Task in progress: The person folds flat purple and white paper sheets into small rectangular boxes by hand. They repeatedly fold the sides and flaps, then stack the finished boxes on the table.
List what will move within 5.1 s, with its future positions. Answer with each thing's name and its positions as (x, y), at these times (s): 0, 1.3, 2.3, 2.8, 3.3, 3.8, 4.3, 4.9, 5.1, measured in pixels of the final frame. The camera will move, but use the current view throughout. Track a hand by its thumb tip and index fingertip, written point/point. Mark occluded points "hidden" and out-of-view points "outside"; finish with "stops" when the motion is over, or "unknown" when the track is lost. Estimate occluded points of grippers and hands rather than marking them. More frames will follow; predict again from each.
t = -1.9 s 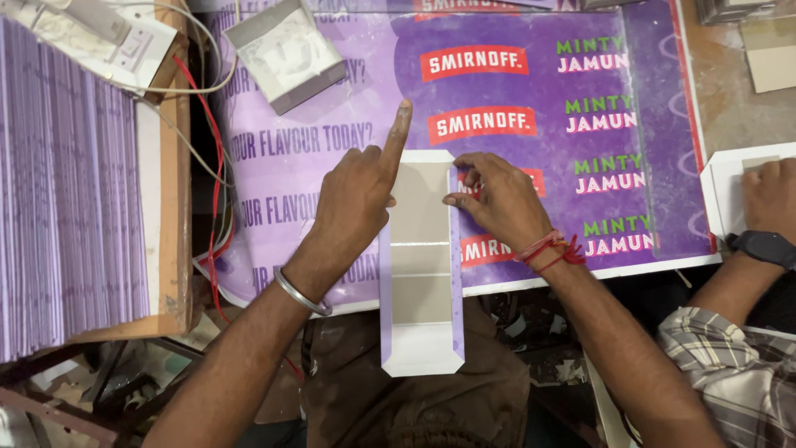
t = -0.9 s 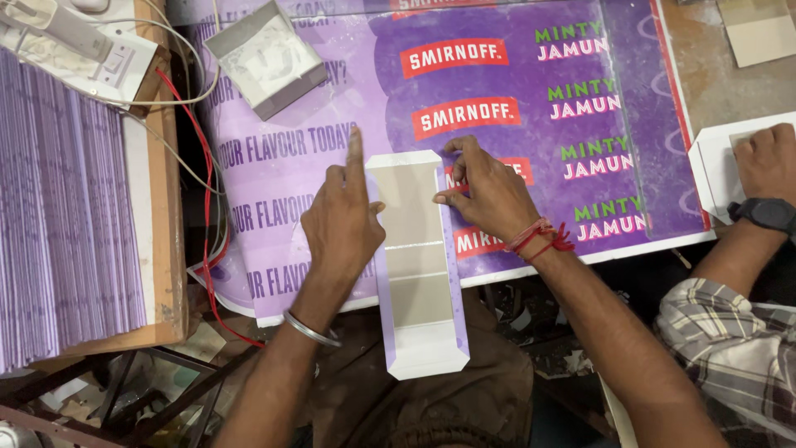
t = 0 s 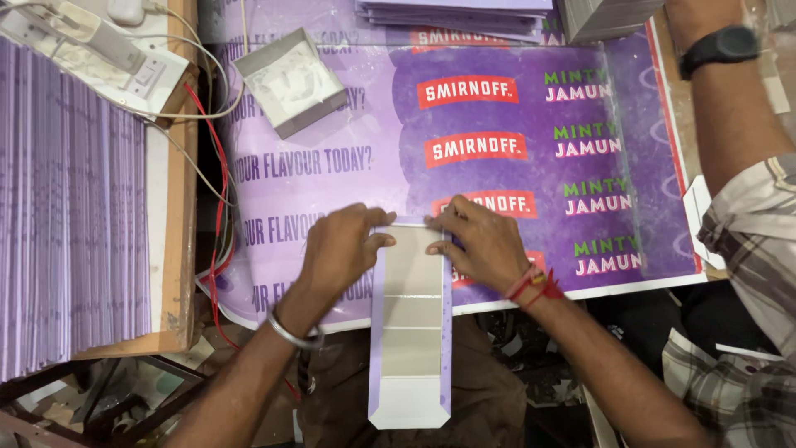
purple and white paper box sheet with grey panels: (412, 317) (433, 259) (411, 286) (412, 283) (421, 288) (415, 279) (415, 269) (415, 268) (406, 274)
left hand: (393, 243)/(389, 225) (367, 263)/(396, 215) (368, 220)/(359, 168) (376, 282)/(367, 291) (388, 304)/(375, 302) (372, 221)/(367, 161) (374, 209)/(384, 157) (391, 201)/(357, 156) (387, 206)/(374, 176)
right hand: (430, 252)/(432, 227) (521, 258)/(509, 251) (420, 241)/(429, 193) (447, 242)/(409, 209) (451, 247)/(413, 212) (440, 220)/(450, 183) (442, 216)/(448, 180) (442, 209)/(444, 178) (427, 215)/(432, 157)

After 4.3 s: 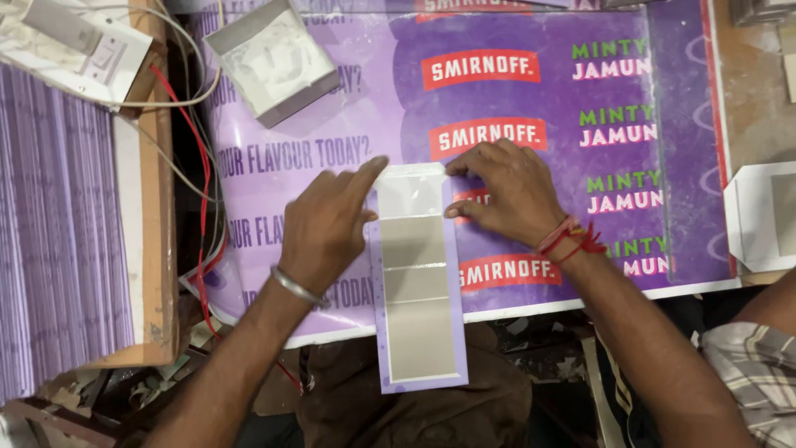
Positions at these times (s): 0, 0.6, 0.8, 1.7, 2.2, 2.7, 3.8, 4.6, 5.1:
purple and white paper box sheet with grey panels: (417, 280) (416, 290) (406, 295) (401, 295) (413, 320) (466, 353) outside outside outside
purple and white paper box sheet with grey panels: (767, 215) (767, 215) (767, 215) (767, 215) (767, 215) (767, 215) (767, 215) (517, 144) (478, 305)
left hand: (372, 207)/(382, 152) (391, 198)/(352, 148) (387, 203)/(372, 169) (426, 242)/(373, 170) (407, 340)/(383, 318) (439, 345)/(435, 322) (417, 224)/(409, 201) (399, 209)/(383, 194) (417, 259)/(398, 222)
right hand: (449, 212)/(455, 171) (448, 206)/(450, 173) (432, 213)/(437, 148) (428, 204)/(421, 193) (414, 252)/(415, 212) (487, 269)/(494, 218) outside (454, 198)/(499, 132) (450, 339)/(461, 306)

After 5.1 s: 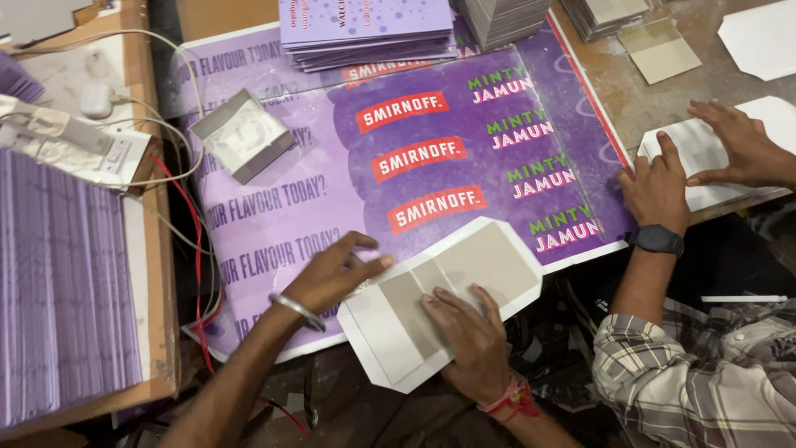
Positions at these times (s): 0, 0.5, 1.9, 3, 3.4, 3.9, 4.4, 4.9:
purple and white paper box sheet with grey panels: (438, 300) (390, 298) (390, 300) (404, 255) (394, 290) (390, 302) stops
left hand: (383, 272)/(368, 251) (347, 290)/(346, 264) (437, 311)/(372, 256) (379, 338)/(356, 316) (345, 303)/(332, 275) (370, 322)/(335, 285) (402, 315)/(335, 279) (398, 318)/(355, 284)
right hand: (424, 339)/(421, 300) (411, 296)/(398, 238) (422, 269)/(410, 259) (426, 264)/(428, 228) (420, 273)/(406, 229) (420, 273)/(403, 265) (411, 292)/(404, 268) (411, 290)/(410, 263)

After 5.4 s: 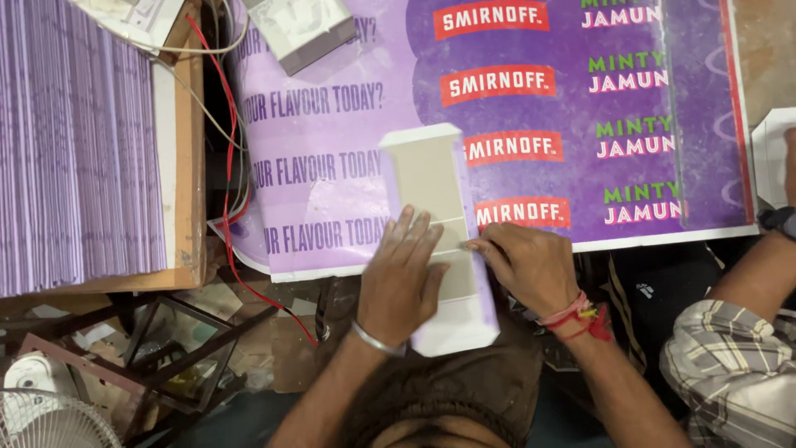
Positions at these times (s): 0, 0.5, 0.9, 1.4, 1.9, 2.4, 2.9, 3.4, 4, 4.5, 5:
purple and white paper box sheet with grey panels: (438, 239) (439, 226) (439, 225) (448, 230) (449, 229) (448, 229) (448, 231) (450, 233) (435, 221) (430, 213) (432, 220)
left hand: (442, 262)/(438, 226) (410, 176)/(407, 99) (416, 127)/(405, 66) (416, 201)/(399, 111) (426, 195)/(395, 83) (417, 193)/(416, 82) (419, 193)/(390, 98) (423, 175)/(401, 136) (412, 167)/(410, 120) (468, 192)/(437, 103) (415, 280)/(379, 243)
right hand: (468, 243)/(483, 240) (470, 162)/(484, 135) (471, 162)/(482, 139) (467, 164)/(482, 138) (468, 162)/(485, 132) (465, 162)/(484, 132) (466, 159)/(488, 128) (465, 163)/(486, 109) (459, 152)/(460, 132) (461, 135)/(456, 132) (450, 142)/(455, 109)

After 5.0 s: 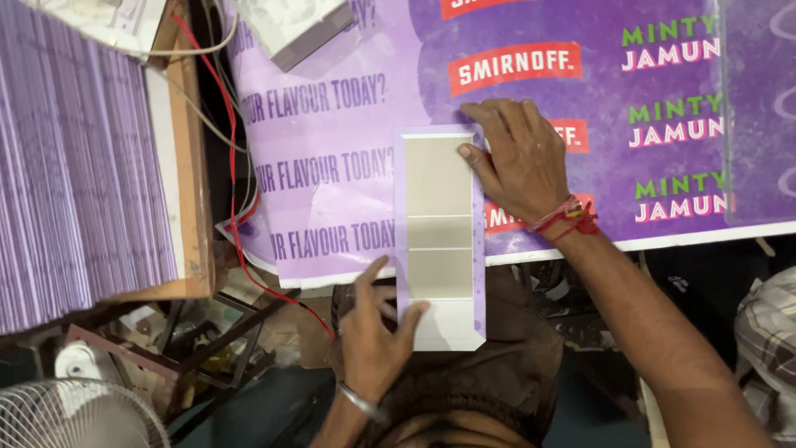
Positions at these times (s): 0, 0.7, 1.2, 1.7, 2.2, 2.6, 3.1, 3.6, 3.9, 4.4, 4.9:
purple and white paper box sheet with grey panels: (440, 234) (454, 229) (450, 242) (447, 239) (447, 237) (448, 235) (449, 236) (449, 230) (454, 242) (443, 243) (459, 249)
left hand: (421, 296)/(385, 255) (474, 270)/(470, 190) (415, 199)/(401, 126) (427, 183)/(410, 84) (428, 181)/(407, 81) (429, 179)/(430, 96) (423, 172)/(432, 132) (427, 166)/(388, 100) (420, 176)/(413, 141) (416, 182)/(422, 140) (420, 157)/(393, 146)
right hand: (463, 150)/(470, 115) (434, 382)/(428, 372) (495, 182)/(507, 153) (492, 183)/(505, 143) (490, 182)/(503, 140) (486, 179)/(503, 137) (489, 174)/(505, 133) (489, 169)/(519, 117) (484, 179)/(491, 109) (474, 180)/(464, 151) (488, 172)/(465, 153)

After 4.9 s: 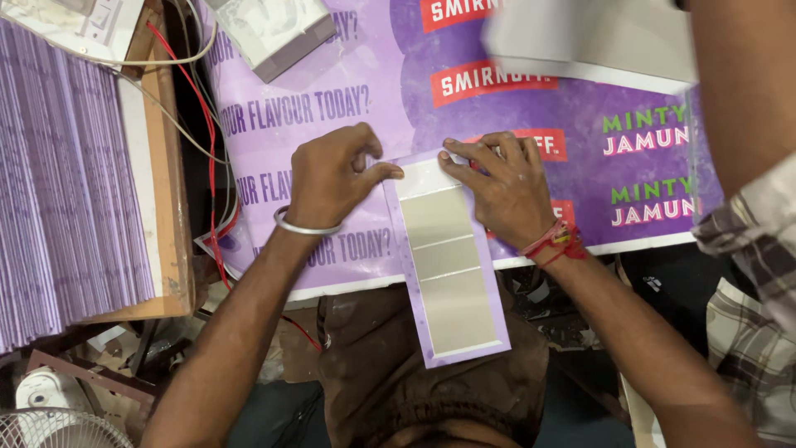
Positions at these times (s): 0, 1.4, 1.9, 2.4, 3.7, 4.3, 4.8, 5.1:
purple and white paper box sheet with grey panels: (445, 256) (481, 281) (595, 17) outside hidden hidden hidden hidden
white paper box sheet with grey panels: (591, 37) (591, 37) (591, 37) (591, 37) (472, 233) (477, 290) (460, 279) (446, 239)
left hand: (400, 166)/(373, 156) (454, 284)/(448, 251) (404, 174)/(393, 159) (415, 174)/(398, 171) (364, 160)/(337, 141) (432, 264)/(395, 220) (399, 230)/(385, 198) (383, 213)/(381, 180)
right hand: (469, 178)/(446, 160) (499, 213)/(504, 182) outside outside (458, 307)/(454, 229) (460, 314)/(453, 271) (466, 261)/(482, 166) (480, 224)/(471, 168)

